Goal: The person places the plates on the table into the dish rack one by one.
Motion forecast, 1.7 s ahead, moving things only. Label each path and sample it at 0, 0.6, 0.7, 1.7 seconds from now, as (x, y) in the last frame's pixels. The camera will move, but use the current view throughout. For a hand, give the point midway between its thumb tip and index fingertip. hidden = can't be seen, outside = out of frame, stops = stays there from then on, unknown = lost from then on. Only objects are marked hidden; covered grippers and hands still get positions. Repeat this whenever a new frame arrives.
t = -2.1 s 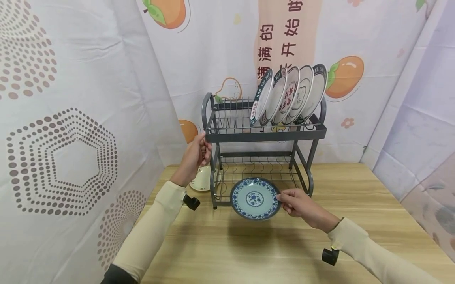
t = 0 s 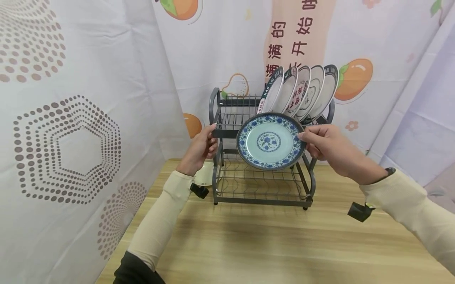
blue floral patterned plate: (270, 142) (275, 107) (278, 101) (270, 81)
right hand: (305, 141) (304, 104) (307, 100) (295, 75)

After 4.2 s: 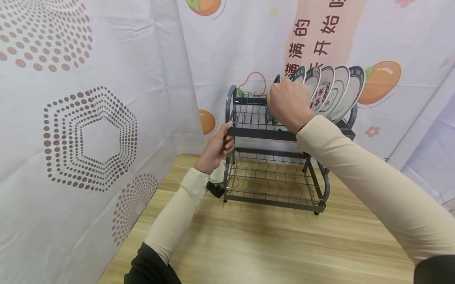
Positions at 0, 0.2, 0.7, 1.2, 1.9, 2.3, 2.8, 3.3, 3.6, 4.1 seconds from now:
left hand: (227, 132) (227, 132) (227, 132) (227, 133) (226, 133) (226, 132) (227, 133) (227, 133) (227, 133) (214, 143)
right hand: (279, 95) (284, 97) (307, 107) (330, 118) (358, 129) (366, 137) (354, 141) stops

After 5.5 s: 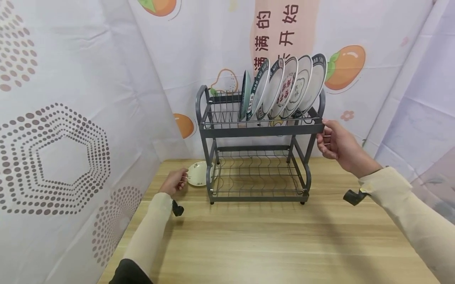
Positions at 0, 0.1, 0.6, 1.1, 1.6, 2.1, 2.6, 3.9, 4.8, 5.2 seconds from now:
cream plate with small motifs: (200, 174) (200, 174) (200, 174) (199, 173) (199, 173) (197, 174) (194, 174) (189, 167) (185, 167) (183, 170)
left hand: (185, 175) (185, 176) (185, 182) (186, 183) (186, 183) (185, 185) (182, 184) (174, 177) (168, 180) (166, 183)

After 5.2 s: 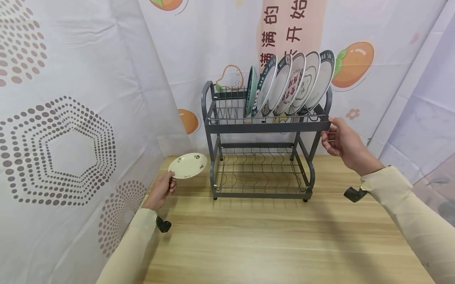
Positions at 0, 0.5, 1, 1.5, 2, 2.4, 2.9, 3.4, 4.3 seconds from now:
cream plate with small motifs: (188, 166) (187, 167) (188, 169) (188, 169) (191, 172) (194, 175) (201, 178) (206, 179) (220, 177)
left hand: (171, 178) (169, 181) (169, 182) (168, 184) (168, 187) (171, 189) (177, 190) (181, 190) (197, 188)
right hand: (328, 127) (328, 127) (328, 126) (328, 126) (329, 127) (328, 127) (328, 127) (328, 126) (291, 166)

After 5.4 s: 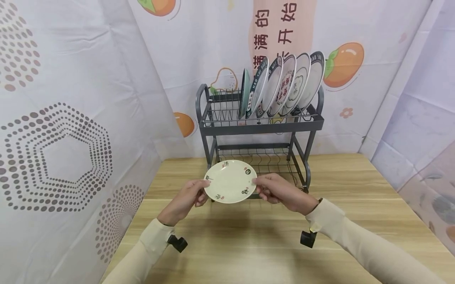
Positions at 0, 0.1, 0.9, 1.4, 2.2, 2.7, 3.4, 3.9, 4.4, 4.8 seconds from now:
cream plate with small motifs: (230, 181) (230, 180) (235, 174) (238, 174) (235, 163) (232, 153) (226, 134) (229, 113) (229, 97) (226, 91)
left hand: (207, 189) (207, 189) (194, 148) (198, 131) (198, 132) (198, 131) (201, 129) (199, 133) stops
right hand: (254, 188) (254, 188) (257, 181) (261, 181) (261, 168) (258, 156) (254, 137) (254, 118) (253, 103) (248, 95)

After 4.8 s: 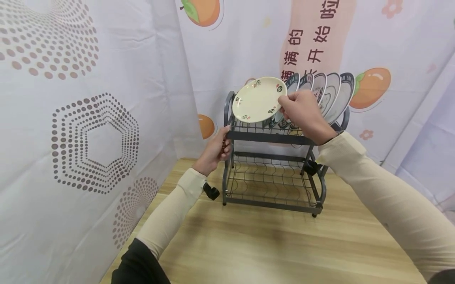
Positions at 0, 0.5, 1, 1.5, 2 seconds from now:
cream plate with small motifs: (259, 99) (264, 91) (264, 89) (262, 95) (260, 102)
right hand: (280, 105) (286, 96) (278, 88) (270, 93) (263, 100)

